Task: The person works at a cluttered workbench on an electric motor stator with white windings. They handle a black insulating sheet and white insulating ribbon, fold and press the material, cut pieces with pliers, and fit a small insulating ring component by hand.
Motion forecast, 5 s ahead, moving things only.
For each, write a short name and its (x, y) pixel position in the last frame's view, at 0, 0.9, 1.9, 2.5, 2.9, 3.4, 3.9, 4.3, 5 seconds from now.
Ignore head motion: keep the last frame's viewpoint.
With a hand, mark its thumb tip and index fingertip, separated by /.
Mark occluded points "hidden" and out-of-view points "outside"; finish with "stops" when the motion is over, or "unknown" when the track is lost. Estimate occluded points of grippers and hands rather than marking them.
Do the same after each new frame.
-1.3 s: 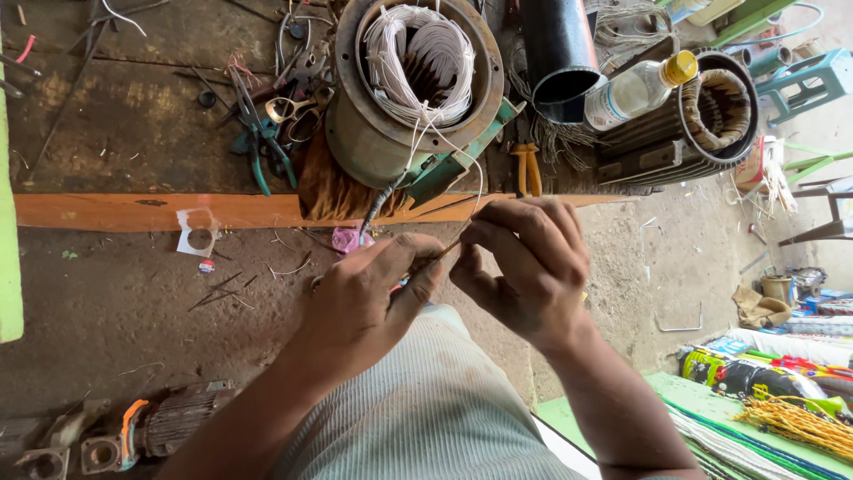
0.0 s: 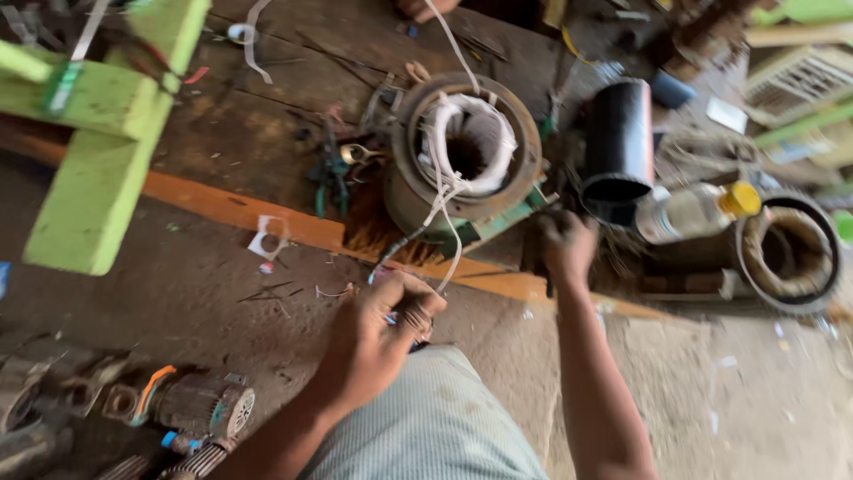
black electrical tape roll: hidden (517, 288) (500, 323) (492, 324) (490, 327) (471, 307) (475, 292) (465, 299) (473, 316)
white stator lead wire with spliced copper end: (457, 248) (425, 262) (468, 257) (457, 255) (470, 250) (454, 261) (460, 247) (470, 239) (478, 242)
left hand: (433, 301)/(432, 310) (434, 314)/(432, 299) (485, 341)/(474, 327) (466, 330)/(460, 310) (463, 338)/(459, 323) (438, 340)/(444, 329) (424, 323)/(416, 304) (432, 320)/(415, 307) (434, 317)/(437, 296)
right hand: (538, 204)/(547, 197) (544, 308)/(522, 292) (489, 361)/(509, 335) (475, 364)/(489, 290) (473, 360)/(483, 298) (473, 339)/(475, 288) (494, 315)/(487, 278) (474, 320)/(466, 307) (491, 348)/(477, 328)

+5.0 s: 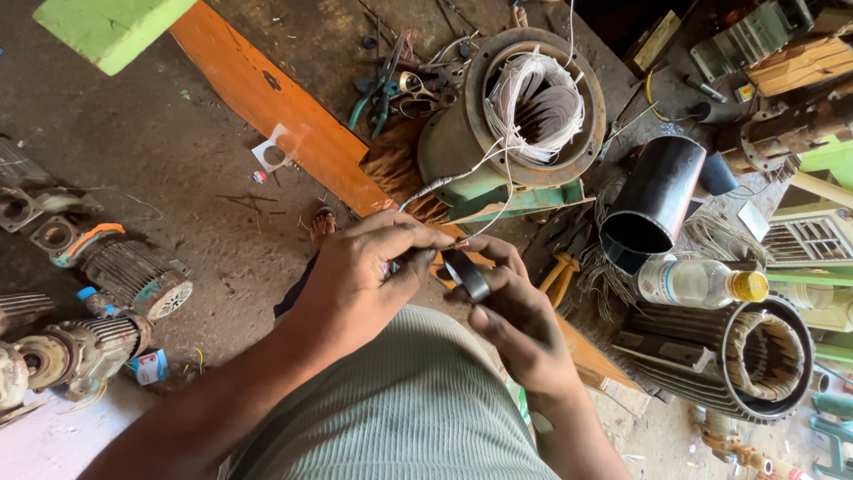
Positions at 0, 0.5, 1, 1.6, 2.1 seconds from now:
black electrical tape roll: (465, 275) (443, 216) (436, 206) (432, 190) (436, 191)
white stator lead wire with spliced copper end: (507, 201) (500, 195) (493, 190) (479, 177) (469, 197)
left hand: (428, 257)/(440, 237) (425, 251)/(418, 244) (435, 235)/(415, 234) (434, 221)/(417, 223) (425, 226)/(417, 215)
right hand: (470, 312)/(463, 289) (470, 241)/(486, 214) (465, 244)/(485, 237) (468, 227)/(490, 224) (493, 230)/(509, 220)

